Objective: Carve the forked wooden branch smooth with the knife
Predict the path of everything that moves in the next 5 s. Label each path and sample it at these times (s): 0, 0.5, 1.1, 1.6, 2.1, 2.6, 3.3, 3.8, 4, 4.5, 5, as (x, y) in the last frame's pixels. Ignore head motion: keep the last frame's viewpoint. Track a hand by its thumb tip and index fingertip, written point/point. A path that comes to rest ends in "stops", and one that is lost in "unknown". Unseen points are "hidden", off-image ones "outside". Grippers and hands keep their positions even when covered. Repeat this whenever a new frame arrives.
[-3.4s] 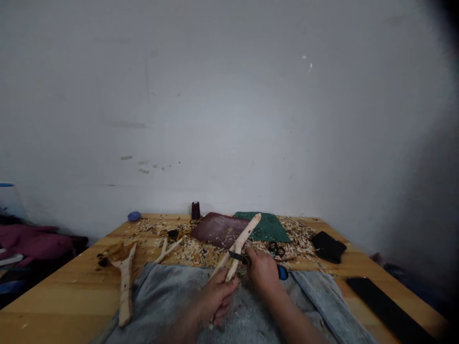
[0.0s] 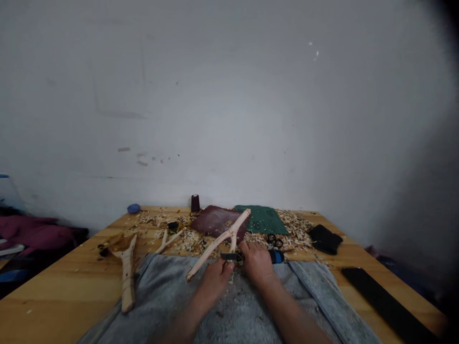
long pale forked branch: (229, 234) (232, 235) (235, 236) (229, 234) (222, 229) (226, 231) (228, 236) (230, 243) (235, 251) (228, 233) (229, 232)
knife with blue and black handle: (248, 257) (248, 258) (266, 247) (249, 258) (252, 254) (246, 260) (263, 251) (253, 255) (253, 255) (248, 259) (248, 259)
right hand: (246, 251)/(242, 250) (247, 254)/(241, 250) (261, 248)/(255, 242) (248, 254)/(243, 251) (251, 254)/(245, 248) (245, 255)/(241, 253) (261, 246)/(256, 244) (251, 255)/(243, 249) (252, 255)/(244, 249) (245, 257)/(240, 254) (242, 257)/(240, 255)

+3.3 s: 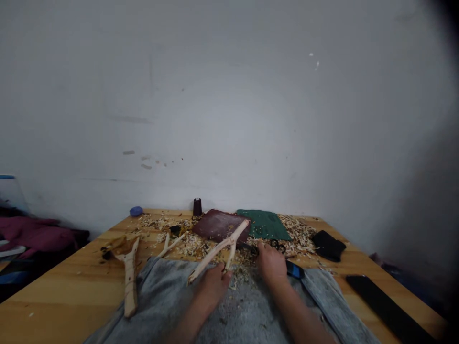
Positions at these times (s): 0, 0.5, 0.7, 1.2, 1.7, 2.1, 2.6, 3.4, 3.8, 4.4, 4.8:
long pale forked branch: (230, 241) (232, 248) (238, 256) (231, 237) (232, 236) (234, 236) (229, 233) stops
knife with blue and black handle: (265, 256) (255, 260) (256, 260) (250, 265) (250, 264) (253, 262) (261, 256) (248, 265) (252, 261) (249, 265) (250, 262)
left hand: (228, 273)/(228, 278) (228, 265)/(229, 265) (234, 266)/(234, 270) (237, 261)/(237, 269) (239, 263)/(238, 271) (238, 264)/(237, 273) (237, 263)/(237, 270) (239, 265)/(230, 270) stops
right hand: (264, 251)/(259, 249) (253, 260)/(246, 254) (254, 261)/(247, 254) (247, 262)/(242, 259) (245, 262)/(242, 260) (250, 258)/(244, 254) (256, 255)/(251, 246) (247, 262)/(242, 259) (255, 254)/(250, 251) (246, 261)/(243, 260) (248, 257)/(244, 255)

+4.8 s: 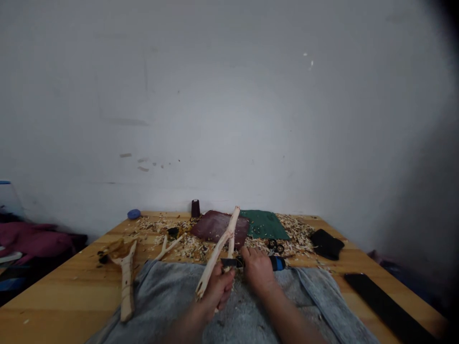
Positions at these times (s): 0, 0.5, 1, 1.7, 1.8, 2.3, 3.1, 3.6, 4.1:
right hand: (246, 258)/(243, 257) (254, 258)/(248, 254) (247, 258)/(243, 257) (244, 265)/(239, 261) (243, 265)/(238, 262) (244, 262)/(239, 258) (245, 264)/(239, 262) (256, 255)/(248, 250) (247, 263)/(239, 258)

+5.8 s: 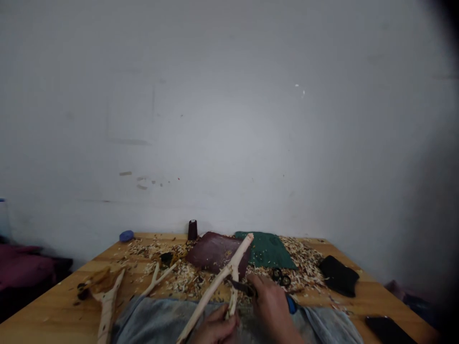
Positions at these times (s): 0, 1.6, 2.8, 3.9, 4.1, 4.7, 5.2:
knife with blue and black handle: (260, 294) (249, 307) (253, 303) (255, 299) stops
right hand: (261, 296)/(247, 284) (248, 302)/(237, 295) (250, 300)/(241, 292) (255, 297)/(245, 289) (253, 299)/(244, 292) (256, 297)/(245, 285) (257, 294)/(249, 289)

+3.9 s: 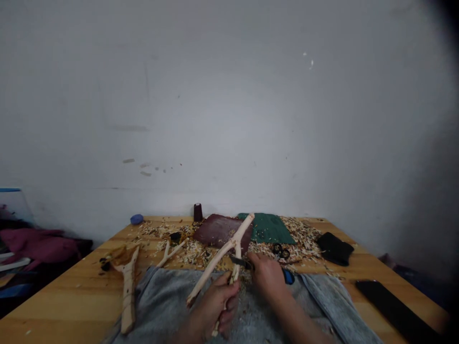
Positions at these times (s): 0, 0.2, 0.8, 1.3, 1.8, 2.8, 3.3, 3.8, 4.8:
long pale forked branch: (233, 244) (233, 244) (235, 243) (233, 244) (227, 244) (233, 253) (226, 247) (220, 248) (225, 261)
knife with blue and black handle: (257, 268) (255, 270) (257, 268) (256, 269) (249, 277) (248, 274) (254, 270) (249, 276) (258, 288)
left hand: (242, 280)/(237, 287) (243, 280)/(236, 286) (242, 280)/(236, 286) (244, 282)/(236, 288) (239, 276)/(233, 284) (241, 290)/(241, 283) (239, 276)/(232, 279) (236, 280)/(228, 282) (239, 302)/(228, 302)
right hand: (256, 266)/(248, 260) (255, 267)/(247, 262) (258, 266)/(248, 257) (258, 264)/(252, 260) (249, 271)/(244, 268) (244, 275)/(241, 268) (250, 270)/(244, 258) (245, 272)/(241, 270) (255, 286)/(249, 283)

